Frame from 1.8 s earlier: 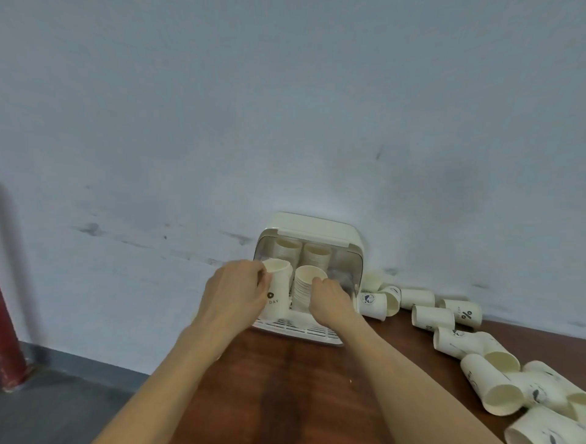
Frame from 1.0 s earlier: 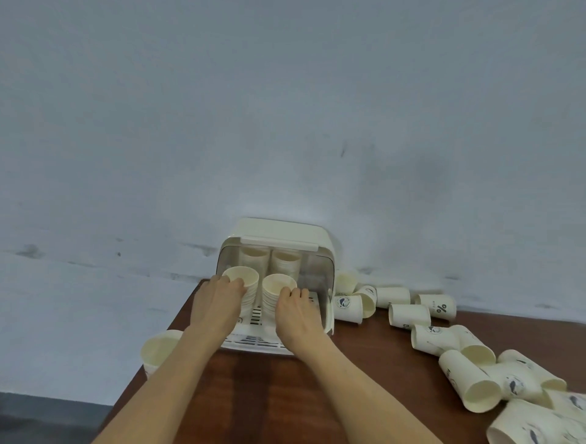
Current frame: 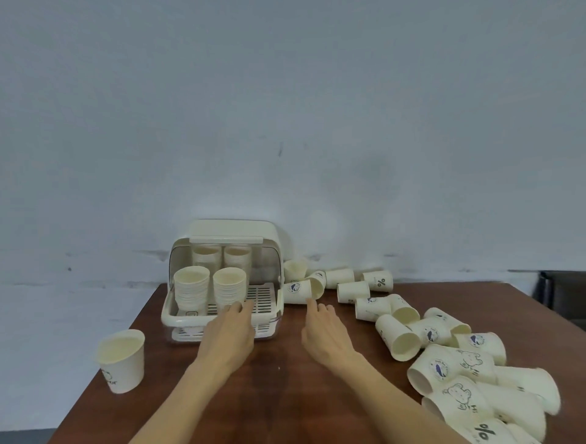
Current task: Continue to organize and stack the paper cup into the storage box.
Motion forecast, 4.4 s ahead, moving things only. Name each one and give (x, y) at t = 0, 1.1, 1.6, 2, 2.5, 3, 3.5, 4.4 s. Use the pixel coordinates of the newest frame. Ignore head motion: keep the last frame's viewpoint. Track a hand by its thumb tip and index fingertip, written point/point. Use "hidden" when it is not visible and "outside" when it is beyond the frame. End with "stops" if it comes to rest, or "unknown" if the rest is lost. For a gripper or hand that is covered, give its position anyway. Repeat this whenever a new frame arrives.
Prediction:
paper cup with blue whale logo: (298, 292) (298, 289) (303, 292) (326, 294) (346, 323) stops
paper cup with percent sign: (378, 281) (378, 281) (378, 281) (378, 281) (378, 281) (379, 280) (376, 281) (371, 264)
left hand: (248, 318)/(253, 298) (306, 300)/(310, 294) (289, 326)/(302, 312) (307, 300)/(316, 291) (342, 320)/(343, 313) (341, 324)/(344, 321) (336, 366)/(339, 350) (333, 328)/(339, 315)
right hand: (311, 322)/(309, 300) (379, 301)/(373, 278) (391, 305)/(384, 281) (410, 307)/(399, 291) (416, 296)/(412, 290) (397, 283)/(397, 284) (387, 283)/(388, 284) (391, 262)/(382, 259)

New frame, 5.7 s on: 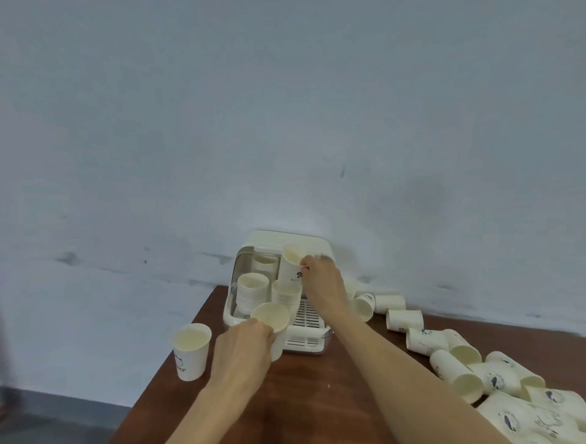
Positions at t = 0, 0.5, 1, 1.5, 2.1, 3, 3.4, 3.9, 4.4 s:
paper cup with blue whale logo: (272, 328) (257, 312) (253, 251) (254, 274) (253, 280) hidden hidden hidden hidden
paper cup with percent sign: (292, 265) (284, 286) (285, 286) (286, 286) (286, 285) hidden hidden hidden hidden
paper cup with cartoon drawing: (191, 352) (191, 352) (191, 352) (191, 352) (191, 352) (191, 338) (199, 347) (278, 344) (356, 368)
left hand: (276, 327)/(271, 335) (258, 313)/(251, 323) (249, 258)/(250, 264) (245, 279)/(247, 280) (247, 298)/(251, 276) (200, 344)/(205, 342) (195, 359)/(199, 347) (284, 353)/(284, 351) (371, 378)/(364, 386)
right hand: (313, 270)/(304, 265) (300, 289)/(294, 292) (298, 295)/(292, 297) (301, 301)/(294, 296) (302, 308)/(294, 277) (322, 335)/(316, 311) (347, 350)/(339, 323) (392, 363)/(385, 332) (460, 398)/(447, 366)

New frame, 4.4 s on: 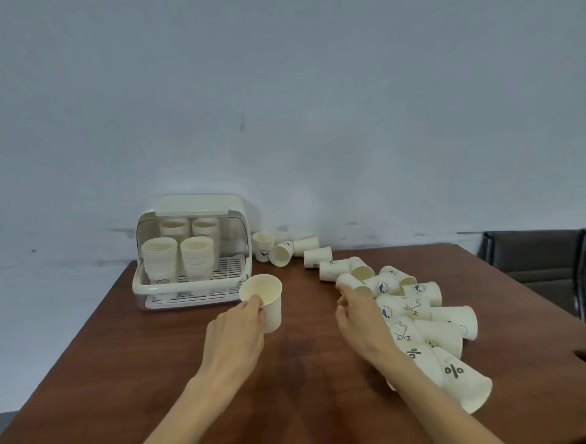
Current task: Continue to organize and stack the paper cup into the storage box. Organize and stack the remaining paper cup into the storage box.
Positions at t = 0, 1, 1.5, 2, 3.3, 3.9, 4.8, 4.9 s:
paper cup with cartoon drawing: (263, 301) (349, 296) (336, 295) (270, 294) (142, 281) (140, 224) hidden hidden
white paper cup with small print: (455, 321) (453, 318) (455, 276) (356, 260) (193, 237) (196, 244) hidden hidden
stack of paper cups: (198, 257) (198, 257) (198, 257) (198, 257) (198, 257) (198, 257) (220, 246) (227, 247)
left hand: (263, 303)/(258, 311) (342, 299)/(338, 308) (329, 297)/(326, 305) (268, 297)/(268, 304) (151, 287)/(156, 295) (140, 227)/(144, 236) (165, 261)/(158, 248) (160, 265)/(157, 249)
right hand: (341, 303)/(334, 282) (471, 327)/(470, 329) (471, 280)/(465, 278) (364, 265)/(362, 272) (205, 237)/(204, 241) (199, 255)/(201, 250) (223, 255)/(224, 239) (233, 252)/(232, 234)

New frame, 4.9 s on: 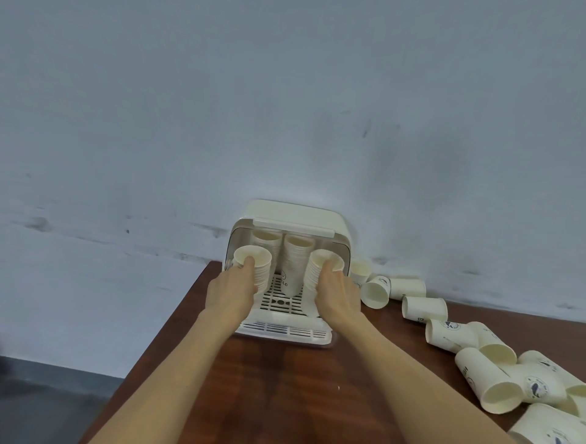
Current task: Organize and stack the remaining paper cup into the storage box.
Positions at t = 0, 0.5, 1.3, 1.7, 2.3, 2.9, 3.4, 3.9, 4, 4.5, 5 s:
stack of paper cups: (253, 269) (263, 270) (326, 275) (330, 276) (329, 282) stops
stack of paper cups: (322, 276) (322, 266) (329, 248) stops
paper cup with blue whale logo: (359, 274) (359, 274) (359, 274) (359, 274) (359, 274) (359, 274) (359, 274) (358, 270) (359, 270) (377, 266) (388, 313)
left hand: (248, 285)/(247, 265) (263, 285)/(253, 265) (326, 289)/(317, 268) (324, 296)/(320, 245) (362, 350)/(360, 314) (387, 349)/(387, 325) (374, 297)/(380, 275) (359, 283)/(359, 279) (359, 281)/(360, 280) (377, 282)/(382, 277) (390, 323)/(381, 322)
right hand: (331, 286)/(333, 262) (332, 274)/(333, 254) (359, 306)/(357, 280) (376, 313)/(373, 285) (427, 347)/(424, 310) (429, 346)/(432, 316) (417, 322)/(420, 296) (417, 318)/(423, 296) (418, 320)/(423, 298) (417, 326)/(419, 304) (442, 336)/(443, 311)

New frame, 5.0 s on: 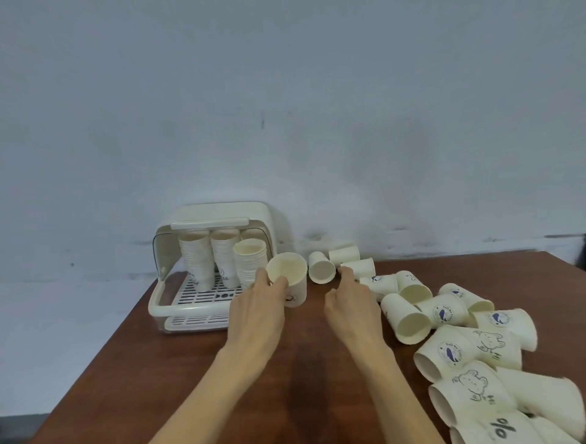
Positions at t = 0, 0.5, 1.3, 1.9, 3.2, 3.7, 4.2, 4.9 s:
paper cup with blue whale logo: (288, 278) (308, 329) (408, 397) (397, 407) (181, 382) (173, 335) (158, 334) (155, 283)
paper cup with percent sign: (552, 434) (552, 434) outside (585, 437) (284, 334) (233, 279) (227, 280) (222, 292)
left hand: (285, 286)/(281, 287) (305, 337)/(296, 336) (416, 413)/(406, 409) (405, 423)/(395, 421) (175, 395)/(170, 393) (169, 365)/(160, 359) (159, 362)/(151, 356) (138, 295)/(141, 291)
right hand: (338, 287)/(341, 265) (379, 338)/(379, 304) outside outside (279, 385)/(277, 377) (222, 292)/(221, 286) (227, 284)/(223, 280) (223, 293)/(221, 296)

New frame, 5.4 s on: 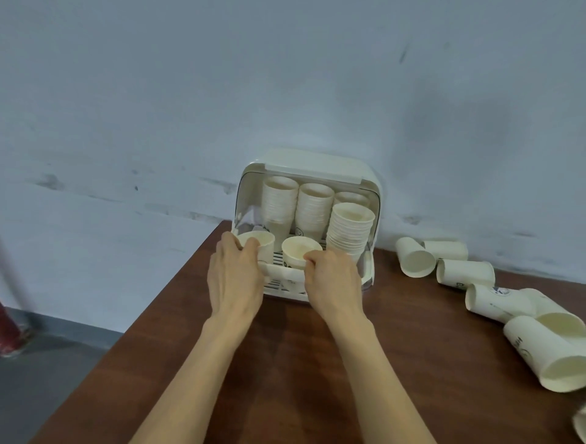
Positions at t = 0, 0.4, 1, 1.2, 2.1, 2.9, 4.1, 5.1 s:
paper cup with bear drawing: outside outside outside outside outside outside outside (512, 402)
left hand: (248, 262)/(249, 254) (247, 265)/(252, 254) (264, 299)/(263, 257) (271, 328)/(266, 281) outside outside outside outside/(560, 415)
right hand: (316, 259)/(307, 258) (317, 262)/(306, 249) (317, 284)/(314, 254) (342, 321)/(339, 281) outside outside outside outside

